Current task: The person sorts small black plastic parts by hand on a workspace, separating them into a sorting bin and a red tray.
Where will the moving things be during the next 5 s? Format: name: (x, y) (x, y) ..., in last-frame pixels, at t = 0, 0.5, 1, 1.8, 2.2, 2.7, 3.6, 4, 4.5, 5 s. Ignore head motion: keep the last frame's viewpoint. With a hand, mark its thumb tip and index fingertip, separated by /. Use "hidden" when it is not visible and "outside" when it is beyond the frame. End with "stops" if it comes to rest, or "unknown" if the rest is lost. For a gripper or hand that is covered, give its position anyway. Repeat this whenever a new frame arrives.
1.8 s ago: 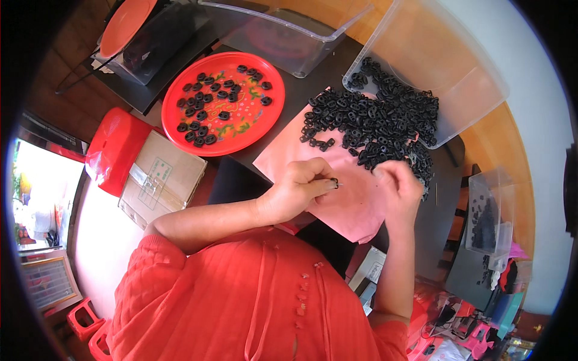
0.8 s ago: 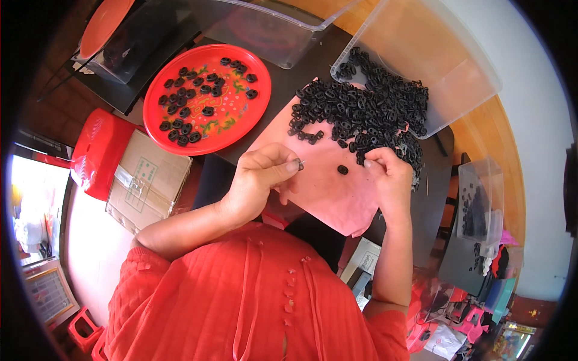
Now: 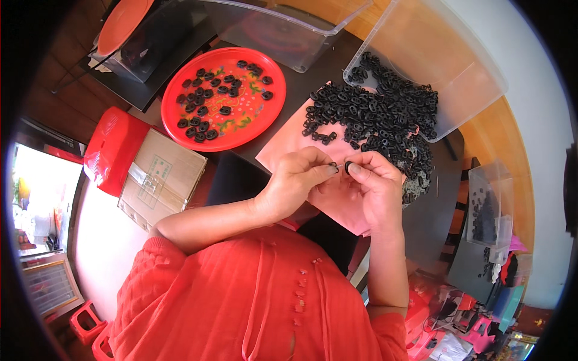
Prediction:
small black plastic clip: (333, 166) (337, 166) (338, 171) (339, 187) (338, 191) (289, 128) hidden hidden hidden hidden
black oval plastic ring: (349, 168) (346, 163) (341, 169) (341, 184) (337, 189) (288, 129) (256, 78) stops
left hand: (331, 168)/(331, 172) (335, 168)/(335, 170) (336, 179)/(338, 162) (341, 204)/(344, 182) (343, 204)/(345, 189) (294, 140)/(289, 123) (321, 145)/(321, 144) (326, 145)/(327, 142) (352, 199)/(351, 206) (347, 154)/(350, 150)
right hand: (352, 166)/(351, 164) (351, 164)/(350, 157) (349, 170)/(353, 157) (352, 181)/(345, 189) (351, 188)/(342, 196) (355, 154)/(358, 152) (371, 167)/(374, 163) (371, 173)/(380, 172) (356, 204)/(365, 199) (371, 195)/(375, 195)

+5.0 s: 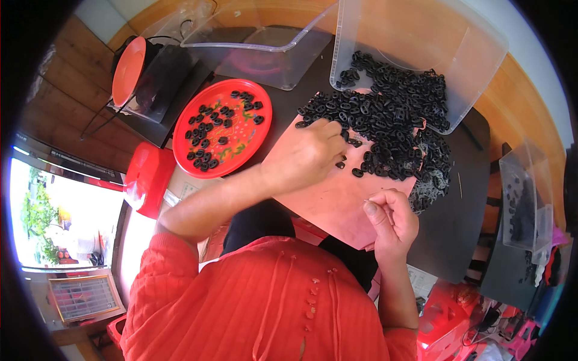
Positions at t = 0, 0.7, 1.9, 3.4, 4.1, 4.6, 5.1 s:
small black plastic clip: hidden hidden (357, 180) (340, 178) (336, 178) stops
left hand: (339, 164)/(342, 160) (346, 150)/(344, 142) (351, 179)/(356, 184) (335, 179)/(340, 180) (333, 181)/(335, 181) (332, 184)/(334, 184) (333, 186)/(334, 184)
right hand: (367, 205)/(372, 205) (369, 199)/(373, 199) (368, 178)/(372, 178) (355, 180)/(358, 178) (345, 182)/(348, 180) (342, 185)/(346, 184) (346, 184)/(350, 182)

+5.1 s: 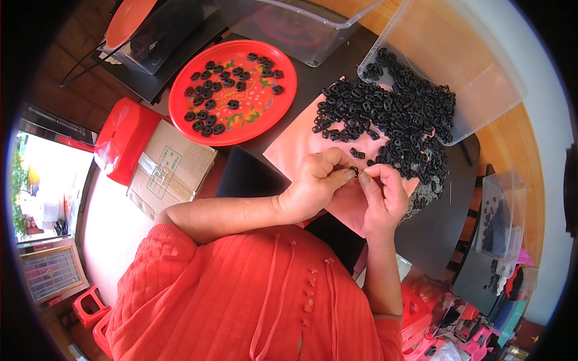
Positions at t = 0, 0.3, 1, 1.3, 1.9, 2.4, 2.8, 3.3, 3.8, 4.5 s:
small black plastic clip: (354, 171) (354, 171) (352, 171) (353, 173) (353, 170) (354, 170) (354, 168) (356, 169) (354, 165) (342, 150)
left hand: (350, 174)/(352, 172) (352, 172)/(353, 170) (351, 174)/(352, 172) (353, 176)/(354, 174) (353, 172)/(353, 171) (352, 172)/(353, 172) (353, 170)/(352, 170) (354, 171)/(354, 173) (353, 165)/(351, 168) (339, 150)/(339, 154)
right hand: (363, 174)/(368, 173) (363, 176)/(368, 175) (358, 174)/(364, 177) (360, 173)/(363, 177) (360, 174)/(365, 177) (358, 175)/(365, 173) (360, 173)/(366, 170) (364, 171)/(367, 170) (367, 165)/(367, 159) (362, 181)/(359, 174)

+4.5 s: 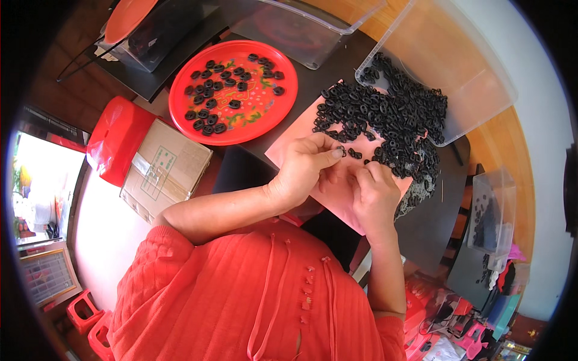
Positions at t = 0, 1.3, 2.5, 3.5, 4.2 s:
right hand: (359, 180)/(357, 173) (364, 163)/(366, 163) (359, 157)/(360, 156) (350, 163)/(355, 163) (355, 163)/(358, 162)

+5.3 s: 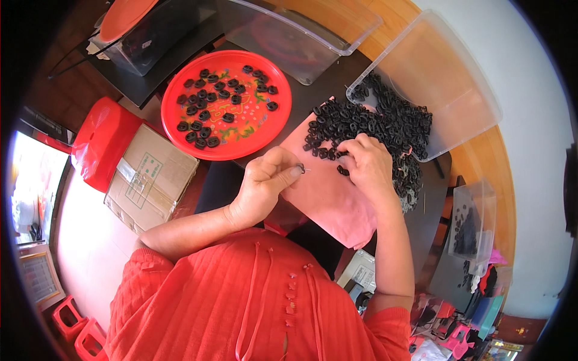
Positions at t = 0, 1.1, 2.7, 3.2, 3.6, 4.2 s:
small black plastic clip: (301, 168) (301, 165) (343, 173) (347, 179) (347, 182) (345, 186)
black oval plastic ring: (343, 170) (352, 184) (354, 173) (352, 178) (351, 179) (349, 182)
left hand: (297, 169)/(296, 171) (299, 168)/(298, 169) (339, 173)/(338, 178) (345, 182)/(342, 185) (344, 182)/(341, 186) (340, 190)/(338, 191)
right hand: (346, 158)/(345, 152) (359, 186)/(360, 181) (364, 174)/(360, 173) (358, 176)/(356, 173) (356, 181)/(356, 172) (356, 183)/(358, 177)

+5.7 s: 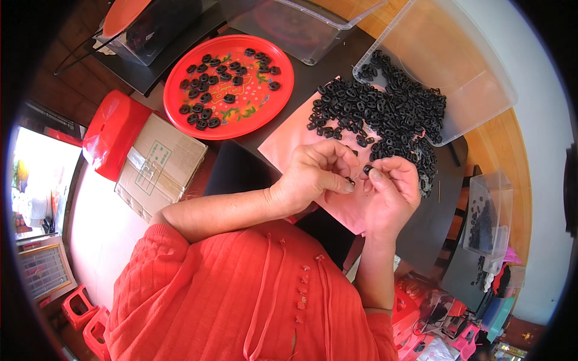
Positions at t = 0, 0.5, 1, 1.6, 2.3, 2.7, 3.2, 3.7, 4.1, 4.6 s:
small black plastic clip: (350, 180) (349, 180) (352, 174) (349, 171) (347, 172) (347, 175) (329, 167) (335, 166) (337, 171) (337, 169)
black oval plastic ring: (368, 170) (363, 170) (358, 170) hidden hidden hidden (357, 170) (359, 165) (349, 165) (349, 166)
left hand: (351, 185)/(353, 166) (348, 185)/(350, 169) (349, 173)/(350, 172) (345, 170)/(346, 173) (344, 170)/(343, 173) (344, 173)/(342, 175) (326, 165)/(327, 169) (332, 164)/(331, 169) (333, 171)/(331, 173) (334, 170)/(331, 172)
right hand: (375, 170)/(385, 159) (360, 177)/(362, 174) (363, 173)/(361, 176) (359, 172)/(359, 173) (358, 172)/(359, 170) (360, 172)/(363, 172) (369, 171)/(370, 165) (359, 169)/(360, 168) (354, 165)/(351, 167) (353, 166)/(350, 168)

